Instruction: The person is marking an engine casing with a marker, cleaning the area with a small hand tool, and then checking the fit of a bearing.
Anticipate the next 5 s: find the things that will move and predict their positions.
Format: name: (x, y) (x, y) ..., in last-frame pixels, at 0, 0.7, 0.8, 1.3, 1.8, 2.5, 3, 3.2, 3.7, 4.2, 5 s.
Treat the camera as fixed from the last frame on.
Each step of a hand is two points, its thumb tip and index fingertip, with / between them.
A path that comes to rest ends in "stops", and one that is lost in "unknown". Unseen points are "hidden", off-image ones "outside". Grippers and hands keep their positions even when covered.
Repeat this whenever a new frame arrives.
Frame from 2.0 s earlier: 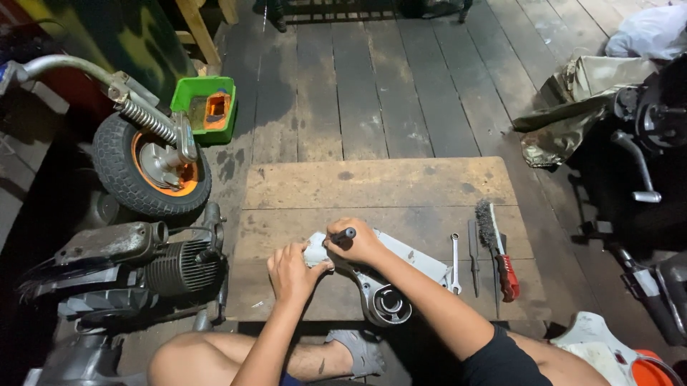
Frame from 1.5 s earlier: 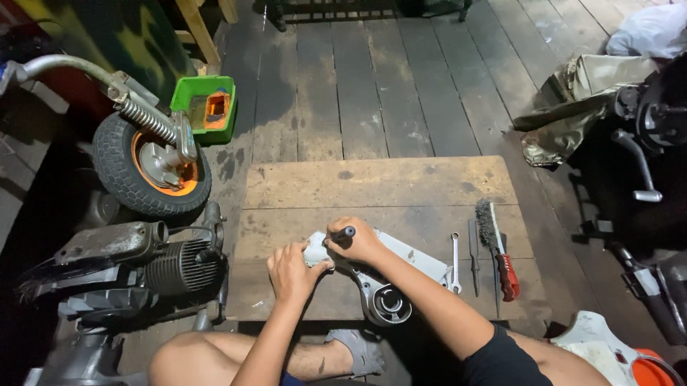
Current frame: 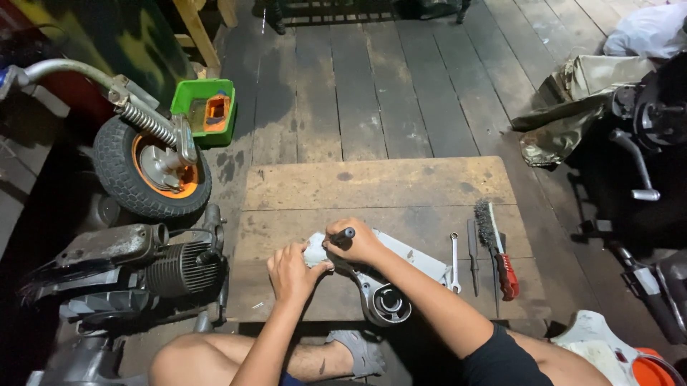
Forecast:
black pen-shaped hand tool: (341, 236) (340, 236) (339, 236) (340, 235) (340, 237) (390, 223) (472, 292) (465, 292) (461, 283) (455, 291) (458, 291)
left hand: (328, 269)/(306, 250) (328, 268)/(306, 249) (328, 268)/(306, 249) (328, 269)/(305, 250) (329, 269)/(305, 249) (327, 269)/(305, 250) (387, 282)/(387, 268) (431, 309)/(425, 300) (436, 309)/(421, 295) (429, 306)/(420, 305) (428, 306)/(420, 306)
right hand: (328, 247)/(335, 242) (327, 248)/(332, 242) (328, 247)/(333, 241) (328, 247)/(332, 240) (328, 245)/(332, 240) (360, 230)/(360, 226) (432, 274)/(436, 270) (428, 275)/(430, 271) (426, 267)/(429, 265) (425, 273)/(428, 272) (428, 277)/(430, 273)

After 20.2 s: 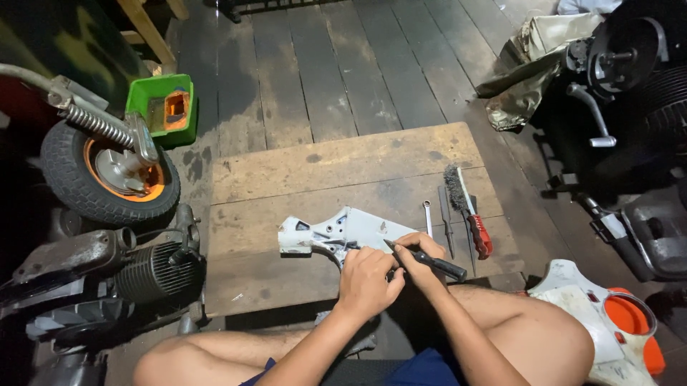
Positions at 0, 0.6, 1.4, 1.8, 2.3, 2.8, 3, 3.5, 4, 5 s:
black pen-shaped hand tool: (427, 259) (427, 259) (426, 257) (427, 258) (426, 259) (450, 249) (479, 224) (430, 229) (446, 221) (462, 213)
red-handled wire brush: (469, 211) (469, 211) (469, 211) (469, 211) (469, 211) (469, 211) (469, 211) (469, 211) (469, 211) (436, 201)
left hand: (399, 270)/(392, 271) (399, 270)/(393, 269) (399, 271)/(392, 270) (398, 271)/(392, 271) (398, 270)/(392, 269) (401, 268)/(393, 269) (401, 270)/(394, 270) (401, 270)/(393, 269) (401, 269)/(394, 269) (383, 280)/(362, 254)
right hand: (399, 250)/(401, 249) (398, 248)/(401, 249) (398, 247)/(402, 246) (398, 249)/(401, 247) (399, 248)/(401, 247) (418, 239)/(418, 234) (455, 235)/(454, 225) (434, 247)/(437, 233) (445, 239)/(456, 234) (437, 244)/(444, 220)

